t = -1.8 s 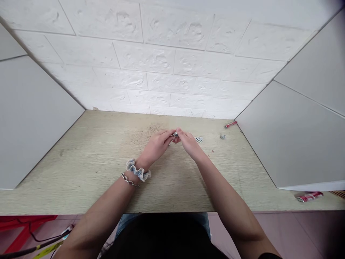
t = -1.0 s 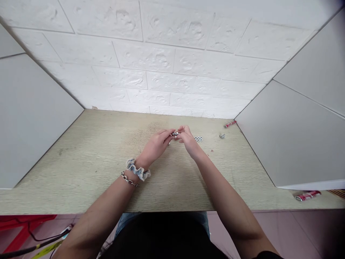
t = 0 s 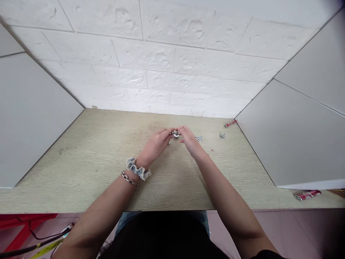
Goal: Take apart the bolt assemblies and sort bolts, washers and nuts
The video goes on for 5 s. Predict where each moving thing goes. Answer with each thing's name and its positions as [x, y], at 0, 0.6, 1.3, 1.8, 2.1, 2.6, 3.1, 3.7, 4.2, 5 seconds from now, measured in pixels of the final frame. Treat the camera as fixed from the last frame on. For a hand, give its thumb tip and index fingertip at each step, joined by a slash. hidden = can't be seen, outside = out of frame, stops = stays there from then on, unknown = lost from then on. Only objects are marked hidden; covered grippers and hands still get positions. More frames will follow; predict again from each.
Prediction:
right hand: [178, 129]/[176, 131] [178, 128]/[176, 136] [178, 130]/[177, 134] [177, 130]/[178, 137] [180, 129]/[180, 132] [181, 128]/[180, 132] [182, 125]/[179, 132] [182, 123]/[180, 139] [178, 125]/[177, 138] [177, 126]/[176, 132]

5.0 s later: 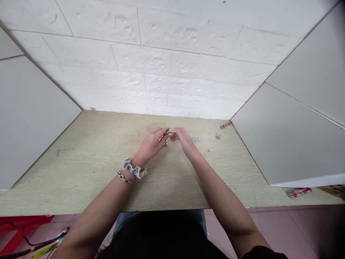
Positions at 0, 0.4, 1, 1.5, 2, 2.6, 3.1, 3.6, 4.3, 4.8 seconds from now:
small silver hex nut: [175, 134] [176, 136] [173, 133] [174, 131] [174, 132] [205, 132] [203, 140] stops
right hand: [174, 127]/[174, 133] [176, 126]/[177, 143] [172, 130]/[172, 135] [171, 134]/[172, 130] [172, 134]/[174, 130] [203, 135]/[203, 133] [204, 142]/[202, 139] stops

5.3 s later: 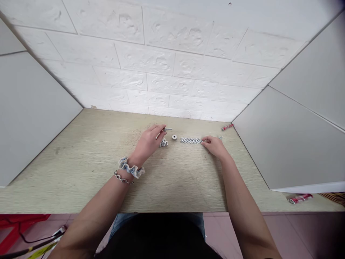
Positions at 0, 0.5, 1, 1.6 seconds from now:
left hand: [165, 133]/[167, 126] [165, 133]/[167, 126] [166, 133]/[167, 127] [170, 136]/[171, 133]
right hand: [203, 143]/[201, 141] [203, 143]/[201, 141] [202, 143]/[201, 141] [176, 129]/[177, 140]

